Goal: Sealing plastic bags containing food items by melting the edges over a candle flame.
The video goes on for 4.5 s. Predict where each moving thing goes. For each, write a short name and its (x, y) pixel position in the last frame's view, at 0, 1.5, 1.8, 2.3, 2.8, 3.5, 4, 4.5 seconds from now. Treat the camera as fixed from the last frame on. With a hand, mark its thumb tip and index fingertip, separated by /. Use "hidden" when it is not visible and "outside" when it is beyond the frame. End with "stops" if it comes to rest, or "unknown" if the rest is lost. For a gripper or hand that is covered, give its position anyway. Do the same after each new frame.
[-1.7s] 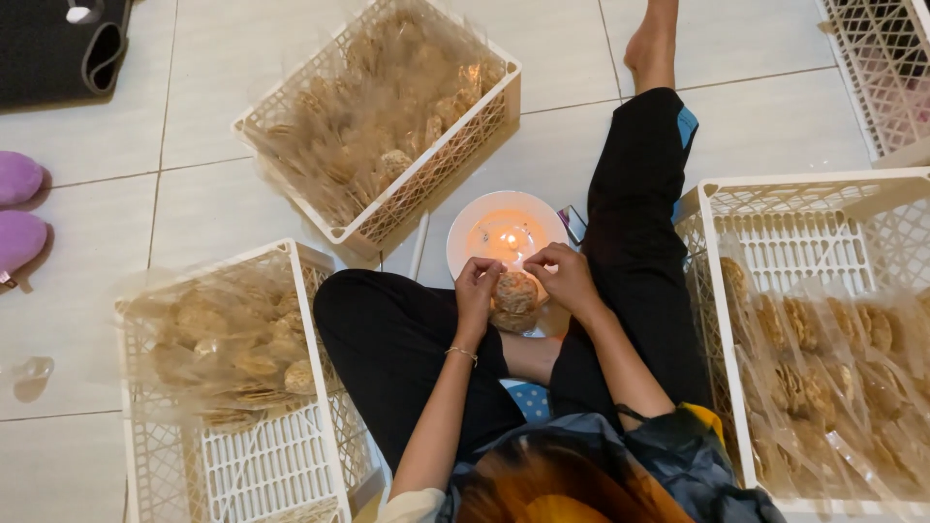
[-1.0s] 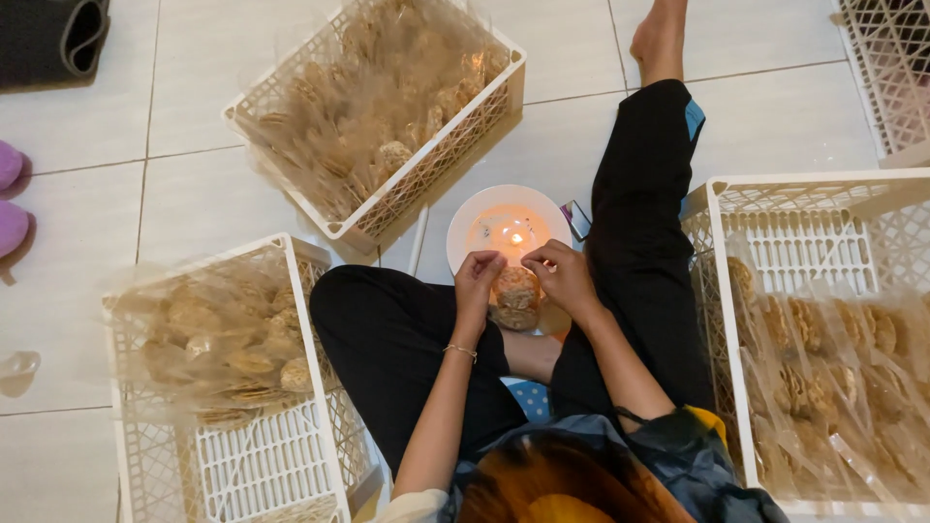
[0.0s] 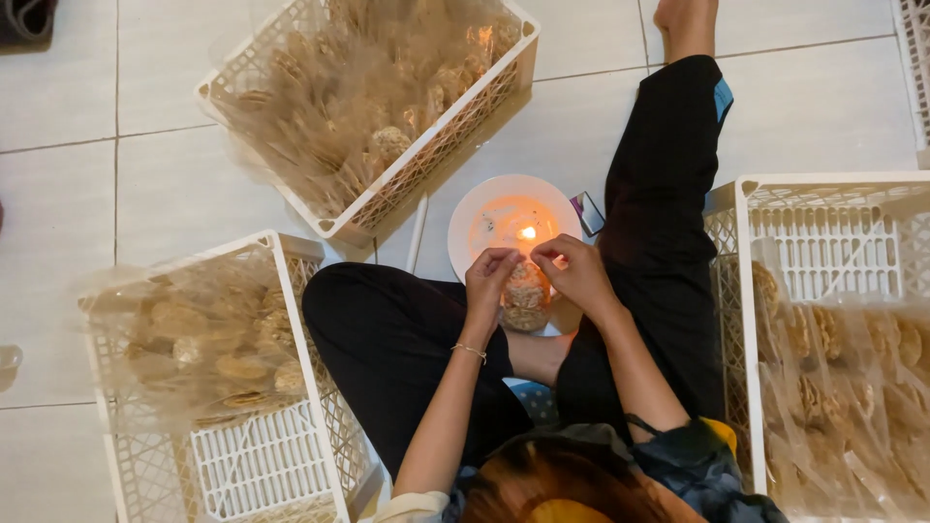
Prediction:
left hand: (517, 252)/(516, 251) (497, 243)/(497, 242) (500, 247)/(499, 249) (501, 244)/(498, 247) (501, 244)/(498, 247) stops
right hand: (534, 260)/(533, 253) (564, 246)/(558, 250) (559, 257)/(553, 260) (551, 248)/(557, 255) stops

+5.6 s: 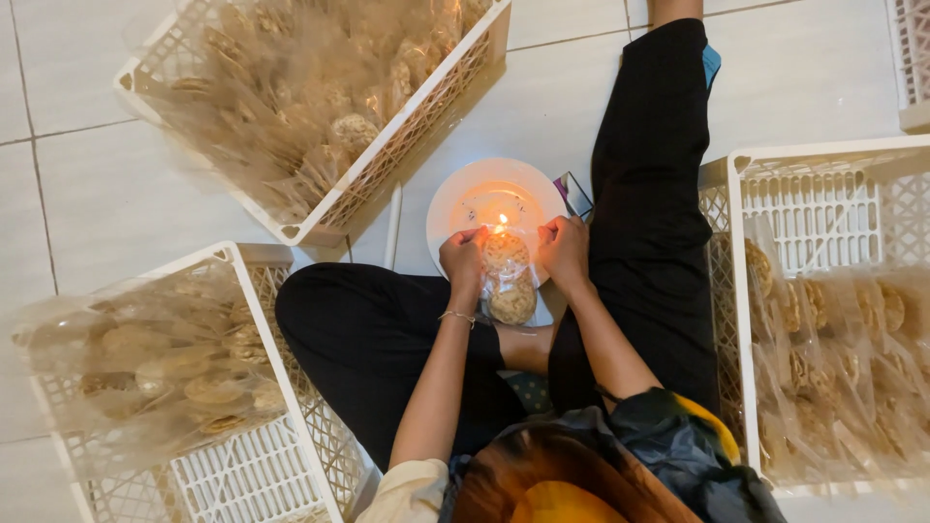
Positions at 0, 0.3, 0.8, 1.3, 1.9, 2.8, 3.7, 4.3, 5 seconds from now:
clear plastic bag of round crackers: (507, 278) (509, 277) (510, 277) (513, 276) (514, 287) (521, 299) (513, 289) (511, 276) (515, 276)
left hand: (486, 230)/(481, 232) (489, 230)/(484, 232) (491, 230)/(487, 232) (489, 231)/(489, 230) (495, 245)/(496, 245) (511, 258)/(511, 260) (498, 244)/(500, 245) (487, 227)/(488, 230) (490, 227)/(489, 227)
right hand: (537, 229)/(546, 237) (539, 229)/(547, 237) (546, 230)/(549, 239) (534, 230)/(536, 223) (531, 249)/(531, 234) (531, 263)/(527, 238) (521, 237)/(521, 239) (541, 235)/(537, 240) (537, 230)/(540, 239)

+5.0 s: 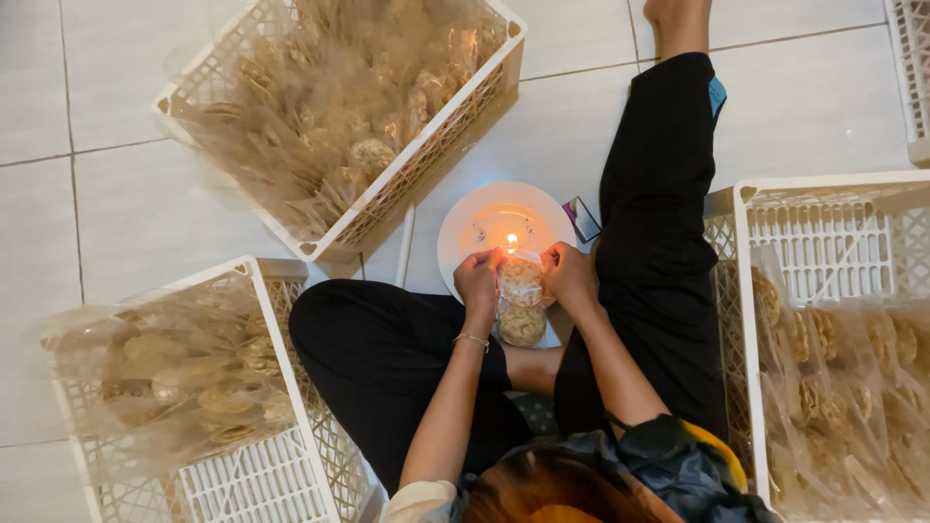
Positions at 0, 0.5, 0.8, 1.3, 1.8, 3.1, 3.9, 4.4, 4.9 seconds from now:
clear plastic bag of round crackers: (520, 301) (521, 301) (521, 302) (522, 303) (522, 305) (532, 323) (529, 329) (530, 323) (524, 314)
left hand: (497, 252)/(495, 252) (501, 252)/(497, 252) (503, 254)/(499, 254) (506, 255)/(503, 256) (505, 257)/(505, 259) (524, 272)/(525, 273) (520, 279)/(519, 279) (522, 278)/(516, 270) (508, 266)/(508, 268)
right hand: (543, 256)/(545, 266) (545, 255)/(546, 265) (547, 258)/(547, 267) (550, 260)/(551, 272) (553, 258)/(552, 268) (535, 277)/(532, 259) (530, 285)/(526, 275) (530, 280)/(530, 278) (537, 266)/(532, 251)

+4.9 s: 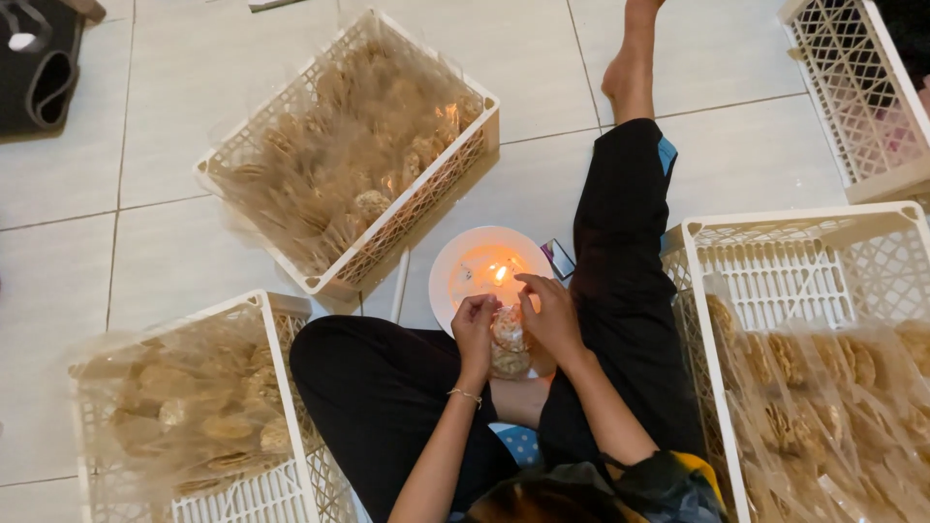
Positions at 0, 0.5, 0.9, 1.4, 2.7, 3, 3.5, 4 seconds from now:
clear plastic bag of round crackers: (509, 340) (511, 334) (513, 328) (513, 327) (517, 325) (513, 331) (529, 338) (543, 358)
left hand: (493, 295)/(494, 298) (491, 289)/(491, 293) (492, 286)/(492, 290) (496, 285)/(494, 289) (509, 287)/(507, 292) (507, 292)/(509, 294) (527, 305)/(528, 305) (545, 326)/(544, 325)
right hand: (520, 295)/(515, 281) (531, 288)/(527, 285) (531, 285)/(530, 284) (533, 286)/(531, 284) (533, 290)/(530, 286) (527, 293)/(526, 287) (530, 311)/(527, 293) (549, 321)/(533, 294)

